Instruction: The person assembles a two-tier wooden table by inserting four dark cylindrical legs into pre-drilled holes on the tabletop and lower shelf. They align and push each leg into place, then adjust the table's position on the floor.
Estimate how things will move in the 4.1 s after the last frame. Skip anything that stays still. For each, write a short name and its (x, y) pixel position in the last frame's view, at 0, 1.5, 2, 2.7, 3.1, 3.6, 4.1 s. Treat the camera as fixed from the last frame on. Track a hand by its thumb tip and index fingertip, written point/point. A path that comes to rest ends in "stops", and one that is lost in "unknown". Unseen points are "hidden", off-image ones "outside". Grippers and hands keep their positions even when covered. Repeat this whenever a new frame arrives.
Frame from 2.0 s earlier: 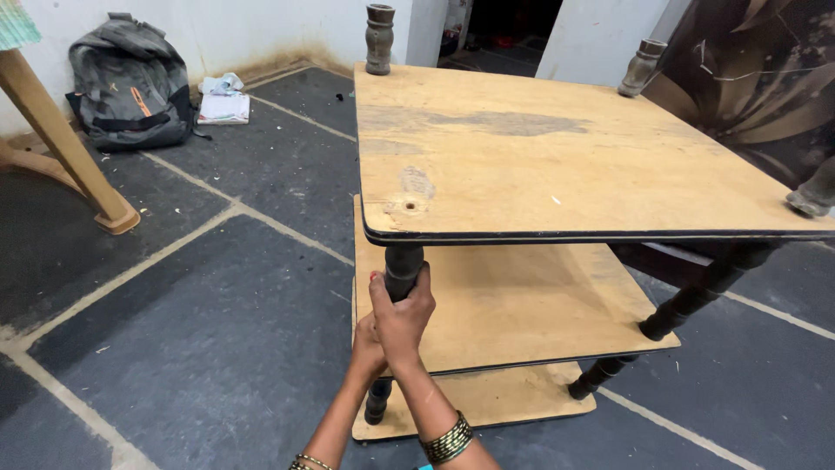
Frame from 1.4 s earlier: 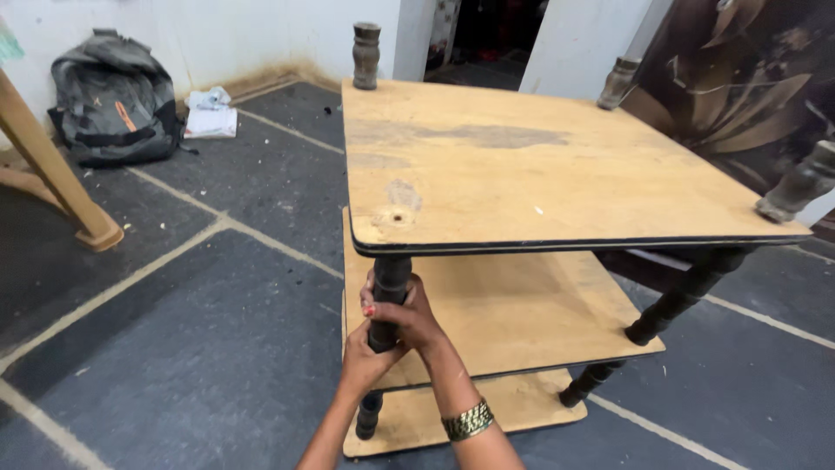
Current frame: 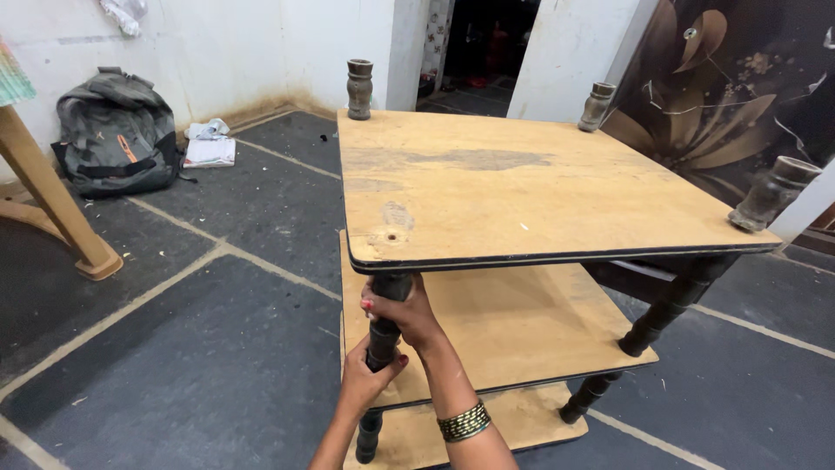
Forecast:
left hand: (405, 359)/(394, 347) (362, 338)/(376, 335) (362, 339)/(377, 333) (363, 338)/(380, 344) stops
right hand: (362, 299)/(372, 282) (356, 307)/(373, 309) (355, 317)/(376, 312) (380, 306)/(414, 270) (371, 304)/(403, 281) (366, 303)/(401, 275) (369, 315)/(371, 284)

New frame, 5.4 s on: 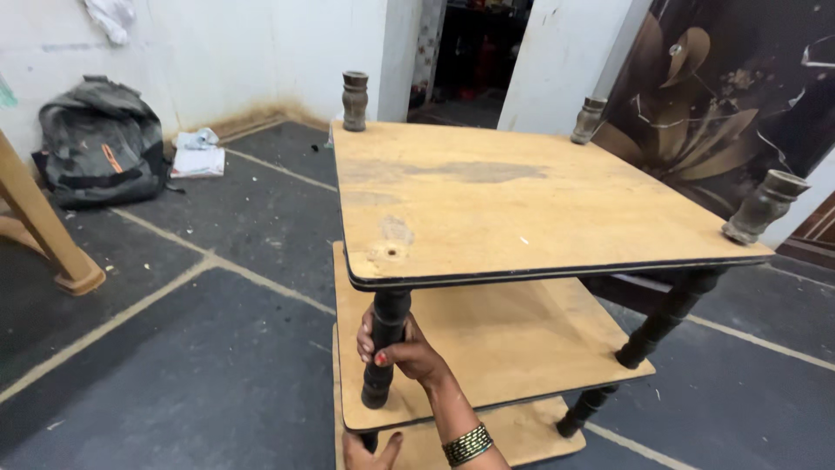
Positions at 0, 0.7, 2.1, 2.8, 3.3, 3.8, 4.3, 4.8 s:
left hand: (398, 431)/(367, 401) (368, 401)/(367, 391) (372, 409)/(380, 405) (371, 413)/(371, 404) (369, 397)/(366, 386) (368, 412)/(365, 396) (366, 408)/(351, 387) (388, 328)/(369, 301)
right hand: (377, 364)/(370, 329) (382, 363)/(369, 330) (352, 335)/(381, 333) (365, 363)/(367, 336) (356, 357)/(371, 343) (368, 383)/(364, 365) (364, 369)/(390, 344) (381, 371)/(374, 342)

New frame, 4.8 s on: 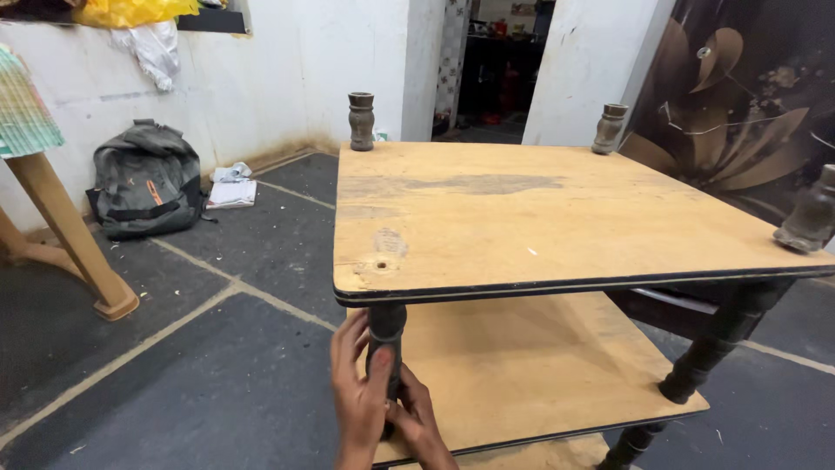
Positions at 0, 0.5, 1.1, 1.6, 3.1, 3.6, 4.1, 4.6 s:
left hand: (386, 354)/(366, 324) (415, 319)/(409, 317) (413, 302)/(378, 301) (412, 332)/(366, 301) (410, 327)/(389, 335) (392, 323)/(338, 266) (398, 318)/(387, 262) (394, 319)/(385, 259)
right hand: (380, 402)/(376, 370) (392, 391)/(373, 374) (371, 401)/(396, 367) (367, 405)/(368, 382) (357, 404)/(362, 396) (355, 403)/(367, 383) (352, 405)/(367, 385) (355, 379)/(405, 327)

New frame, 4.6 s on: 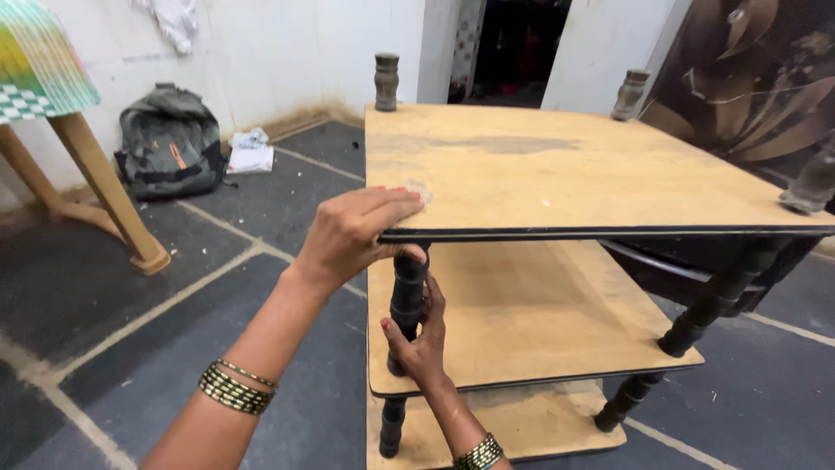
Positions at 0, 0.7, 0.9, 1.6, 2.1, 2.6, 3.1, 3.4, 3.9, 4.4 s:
left hand: (424, 253)/(417, 201) (424, 248)/(419, 199) (424, 249)/(418, 201) (430, 249)/(412, 191) (371, 399)/(358, 375) (420, 402)/(408, 367) (415, 389)/(394, 380) (415, 389)/(397, 384) (373, 408)/(376, 388) (400, 292)/(387, 274)
right hand: (383, 314)/(427, 272) (381, 276)/(409, 244) (381, 274)/(409, 246) (378, 279)/(419, 243) (378, 305)/(401, 281) (378, 335)/(390, 331) (378, 333)/(388, 335) (379, 334)/(389, 333) (379, 335)/(392, 330) (383, 336)/(393, 323)

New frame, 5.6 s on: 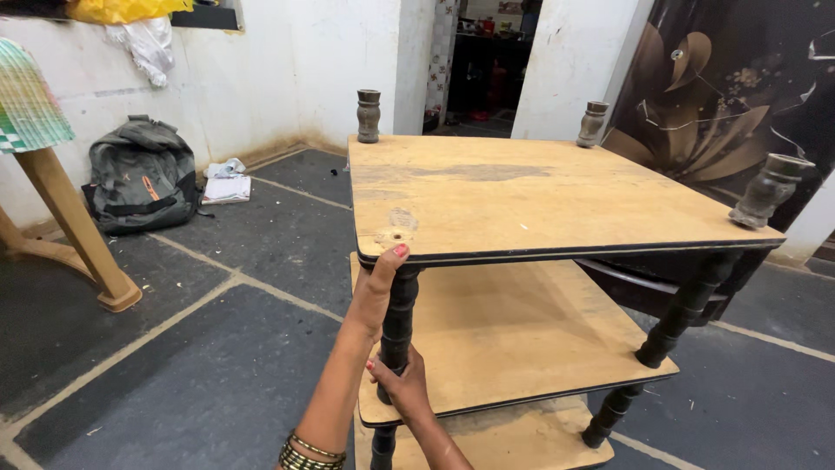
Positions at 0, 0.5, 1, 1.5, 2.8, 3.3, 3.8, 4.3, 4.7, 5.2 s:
left hand: (401, 249)/(414, 244) (400, 249)/(384, 230) (402, 247)/(357, 205) (367, 232)/(388, 236) (368, 230)/(387, 237) (368, 228)/(389, 235) (367, 229)/(389, 235) (363, 227)/(388, 233) (366, 224)/(390, 233) (357, 233)/(383, 225)
right hand: (369, 362)/(381, 355) (371, 361)/(390, 348) (373, 361)/(382, 347) (372, 362)/(383, 356) (370, 317)/(378, 312) (369, 357)/(383, 352) (368, 370)/(374, 362) (367, 353)/(381, 351) stops

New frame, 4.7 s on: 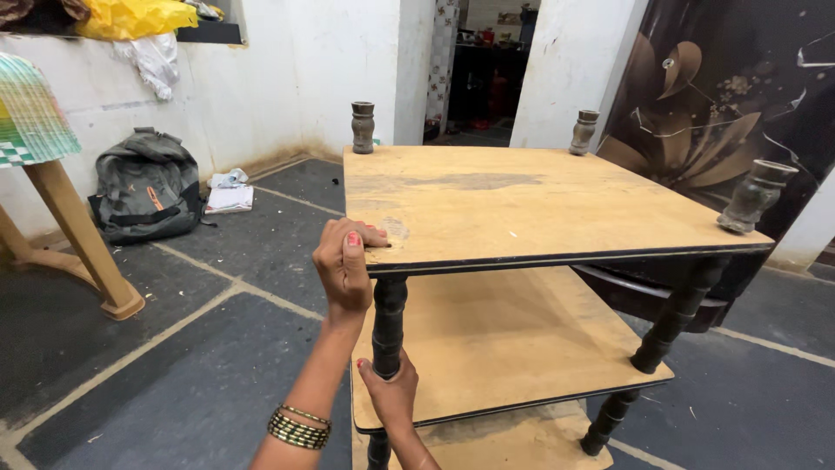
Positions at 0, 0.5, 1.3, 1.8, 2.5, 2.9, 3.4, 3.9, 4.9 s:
left hand: (354, 232)/(379, 240) (346, 241)/(373, 233) (411, 318)/(405, 323) (404, 304)/(391, 316) (403, 321)/(380, 311) (402, 325)/(380, 313) (402, 325)/(382, 314) (402, 326)/(385, 312) (412, 287)/(406, 279)
right hand: (360, 360)/(375, 359) (362, 361)/(376, 357) (362, 364)/(373, 358) (363, 375)/(374, 360) (367, 367)/(370, 359) (366, 370)/(369, 366) (363, 369)/(369, 358) (364, 372)/(369, 356) (368, 379)/(367, 362)

